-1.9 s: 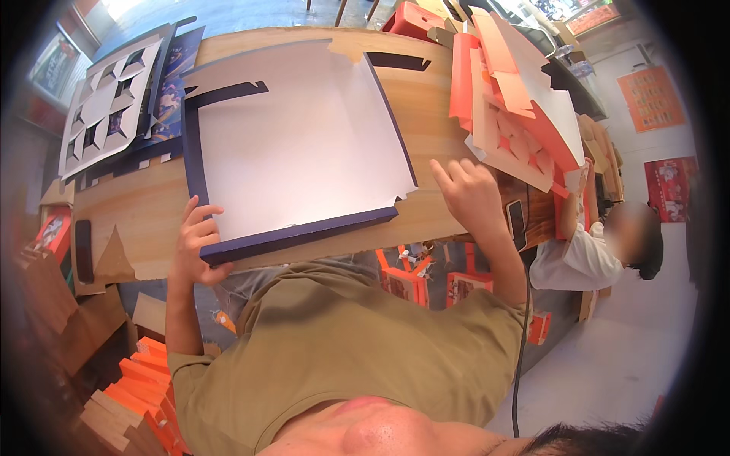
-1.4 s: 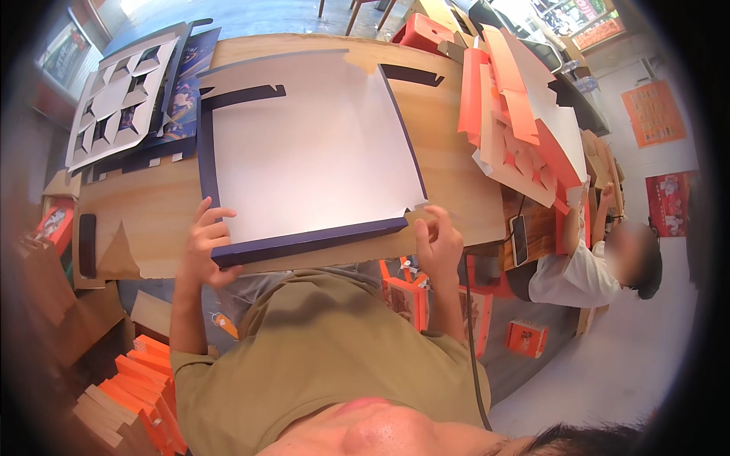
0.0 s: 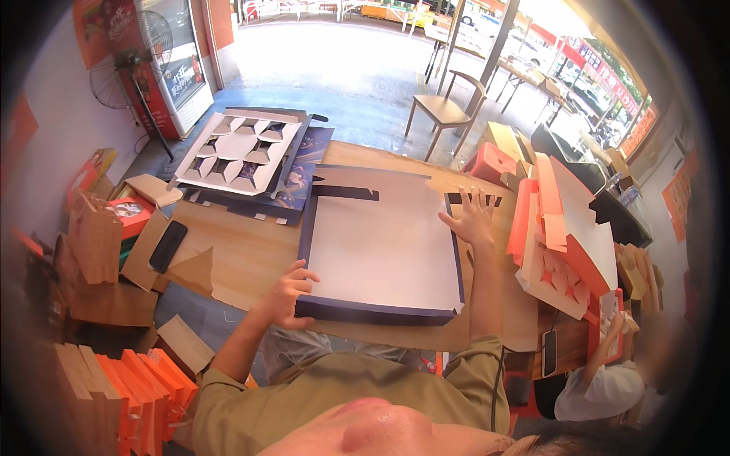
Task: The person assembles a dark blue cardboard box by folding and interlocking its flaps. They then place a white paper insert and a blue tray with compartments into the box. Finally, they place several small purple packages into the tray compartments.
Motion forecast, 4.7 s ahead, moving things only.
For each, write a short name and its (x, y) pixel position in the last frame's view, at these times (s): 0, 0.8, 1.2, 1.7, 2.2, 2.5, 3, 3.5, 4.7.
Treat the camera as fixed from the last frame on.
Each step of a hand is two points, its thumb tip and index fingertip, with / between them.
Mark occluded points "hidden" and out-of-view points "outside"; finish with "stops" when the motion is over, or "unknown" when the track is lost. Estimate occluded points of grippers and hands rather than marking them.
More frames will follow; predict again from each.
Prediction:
dark blue cardboard box with white interior: (382, 247) (375, 250) (376, 254) (380, 253) (377, 256) (377, 254) (367, 257) stops
left hand: (312, 319)/(306, 305) (311, 319)/(305, 307) (307, 319)/(304, 306) (304, 321)/(302, 308) (302, 320)/(297, 308) (304, 319)/(297, 308) (309, 325)/(298, 307) (297, 340)/(320, 297) (319, 307)/(334, 307)
right hand: (441, 215)/(463, 188) (436, 225)/(439, 215) (438, 262)/(439, 227) (447, 271)/(448, 237) (431, 274)/(436, 245) (436, 266)/(443, 238) (415, 306)/(408, 300) (411, 304)/(400, 290) (421, 305)/(413, 302)

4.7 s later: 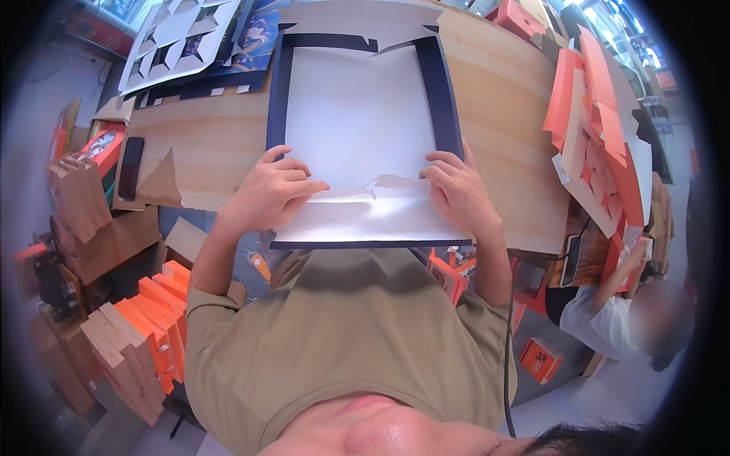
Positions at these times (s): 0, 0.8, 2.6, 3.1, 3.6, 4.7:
left hand: (305, 190)/(324, 189) (305, 193)/(326, 195) (299, 196)/(304, 199) stops
right hand: (437, 181)/(426, 178) (432, 182)/(422, 177) (457, 209)/(440, 195) (457, 205)/(428, 190) (465, 258)/(426, 181) (436, 187)/(419, 176)

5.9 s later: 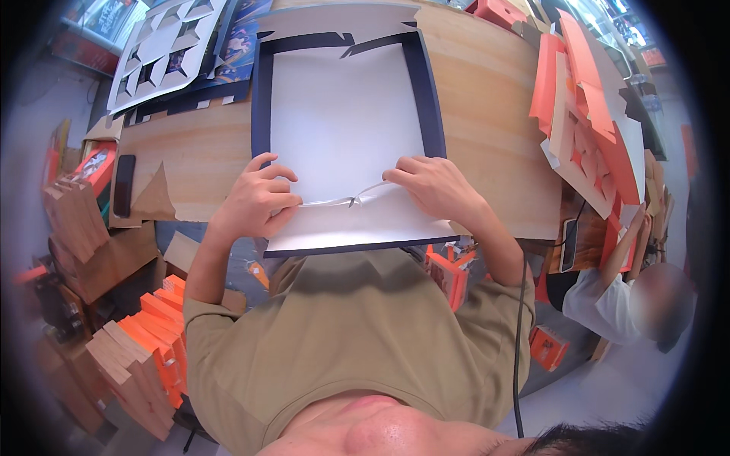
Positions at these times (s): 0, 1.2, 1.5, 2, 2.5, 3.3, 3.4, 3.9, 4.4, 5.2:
dark blue cardboard box with white interior: (344, 120) (347, 116) (348, 118) (344, 118) (346, 119) (348, 110) (348, 109) (347, 107) (349, 111) (355, 105)
left hand: (292, 203)/(293, 205) (285, 190)/(296, 188) (282, 191)/(291, 187) (252, 206)/(282, 187) (274, 188)/(278, 181) (320, 169)/(314, 170) (340, 171)/(341, 169) (364, 173)/(361, 177) (309, 201)/(305, 186) (301, 193)/(292, 180)
right hand: (409, 184)/(391, 177) (441, 227)/(443, 191) (437, 203)/(446, 175) (440, 192)/(454, 162) (411, 200)/(435, 163) (387, 203)/(380, 174) (387, 201)/(379, 172) (378, 199)/(378, 178) (380, 194)/(403, 184) (397, 185)/(419, 181)

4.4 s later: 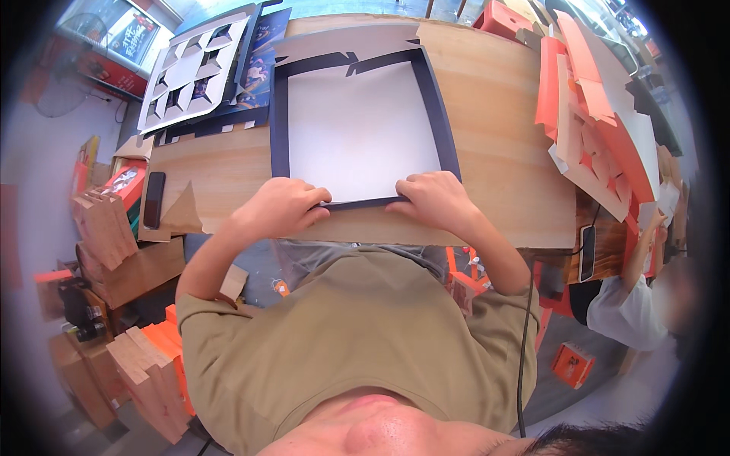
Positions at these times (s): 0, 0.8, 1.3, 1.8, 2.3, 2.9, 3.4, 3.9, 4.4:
dark blue cardboard box with white interior: (359, 131) (365, 125) (367, 133) (367, 142) (382, 145) (379, 148) (383, 157) stops
left hand: (325, 216)/(322, 203) (318, 209)/(309, 196) (322, 218)/(308, 211) (328, 217)/(315, 208) (329, 211)/(322, 196) (329, 226)/(323, 205) (322, 214)/(321, 187) (351, 77)/(363, 62) (349, 88)/(361, 86)
right hand: (392, 209)/(414, 199) (410, 200)/(429, 195) (421, 213)/(445, 210) (424, 209)/(443, 203) (424, 215)/(448, 213) (437, 231)/(445, 204) (429, 78)/(422, 56) (408, 84)/(394, 65) (408, 80)/(397, 74)

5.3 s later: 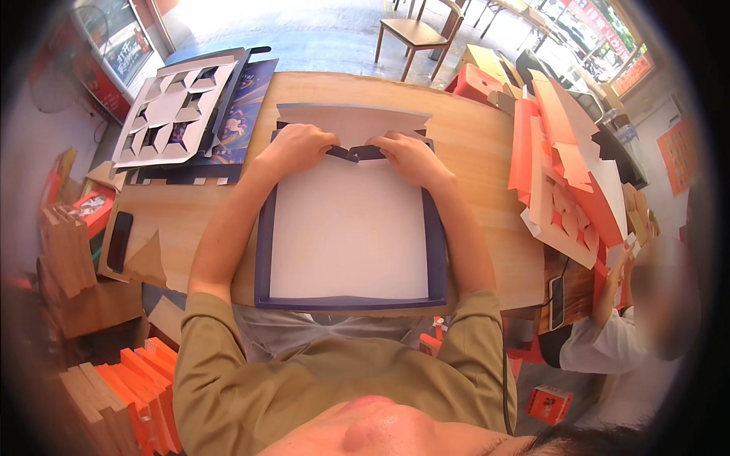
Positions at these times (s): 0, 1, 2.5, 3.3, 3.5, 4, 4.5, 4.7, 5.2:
left hand: (324, 147)/(332, 146) (322, 146)/(327, 143) (291, 132)/(289, 126) (296, 137)/(301, 125) (293, 137)/(303, 126) (292, 137)/(302, 125) (289, 138)/(301, 125) (280, 144)/(301, 124) (298, 140)/(298, 135)
right hand: (387, 151)/(370, 143) (390, 155)/(370, 145) (414, 140)/(412, 133) (425, 145)/(410, 127) (434, 152)/(420, 131) (394, 150)/(387, 117) (393, 143)/(385, 125) (394, 142)/(386, 126) (399, 142)/(387, 125)

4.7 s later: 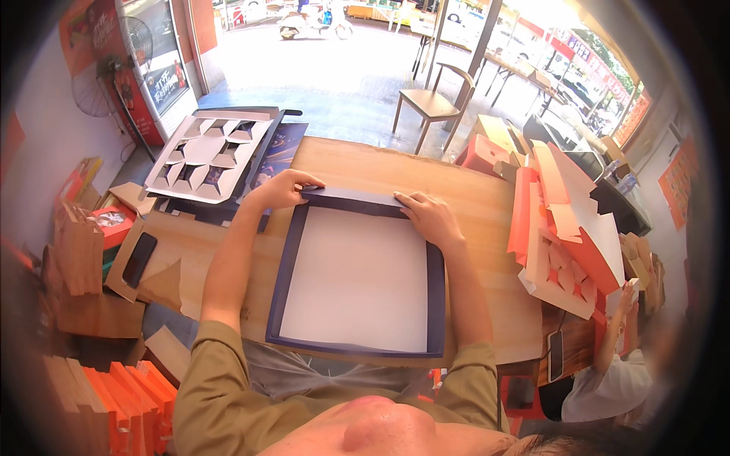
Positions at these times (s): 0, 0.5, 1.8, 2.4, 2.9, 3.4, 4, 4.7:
left hand: (304, 202)/(324, 187) (321, 201)/(321, 196) (322, 217)/(323, 213) (324, 217)/(325, 214) (325, 218)/(322, 216) (325, 216)/(334, 192) (322, 216)/(321, 202) (389, 221)/(395, 204)
right hand: (405, 209)/(399, 195) (409, 209)/(400, 194) (426, 227)/(420, 200) (418, 227)/(419, 198) (413, 226)/(417, 205) (417, 227)/(418, 208) (431, 225)/(423, 211) (419, 230)/(414, 214)

